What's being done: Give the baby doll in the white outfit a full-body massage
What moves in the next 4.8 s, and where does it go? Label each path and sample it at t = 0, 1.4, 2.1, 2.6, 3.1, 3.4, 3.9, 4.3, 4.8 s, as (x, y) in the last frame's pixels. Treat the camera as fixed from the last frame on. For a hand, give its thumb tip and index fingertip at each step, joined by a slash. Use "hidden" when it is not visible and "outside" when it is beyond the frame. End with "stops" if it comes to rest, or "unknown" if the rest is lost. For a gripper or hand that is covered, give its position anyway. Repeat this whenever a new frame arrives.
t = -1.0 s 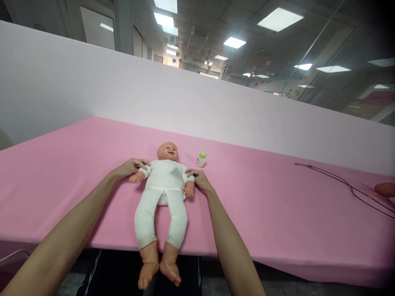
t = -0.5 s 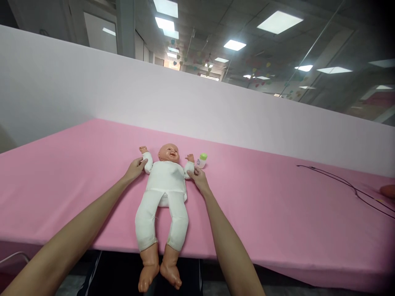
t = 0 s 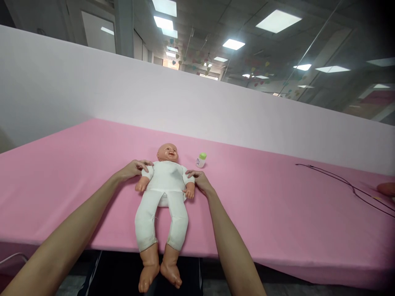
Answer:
left hand: (148, 173)/(147, 171) (151, 164)/(150, 166) (147, 173)/(147, 170) (142, 155)/(135, 152) (128, 158)/(118, 151) (127, 157)/(124, 151) (193, 156)/(195, 154) (197, 149)/(203, 152) unknown
right hand: (190, 177)/(189, 176) (187, 174)/(186, 169) (189, 178)/(189, 176) (195, 165)/(195, 166) unknown

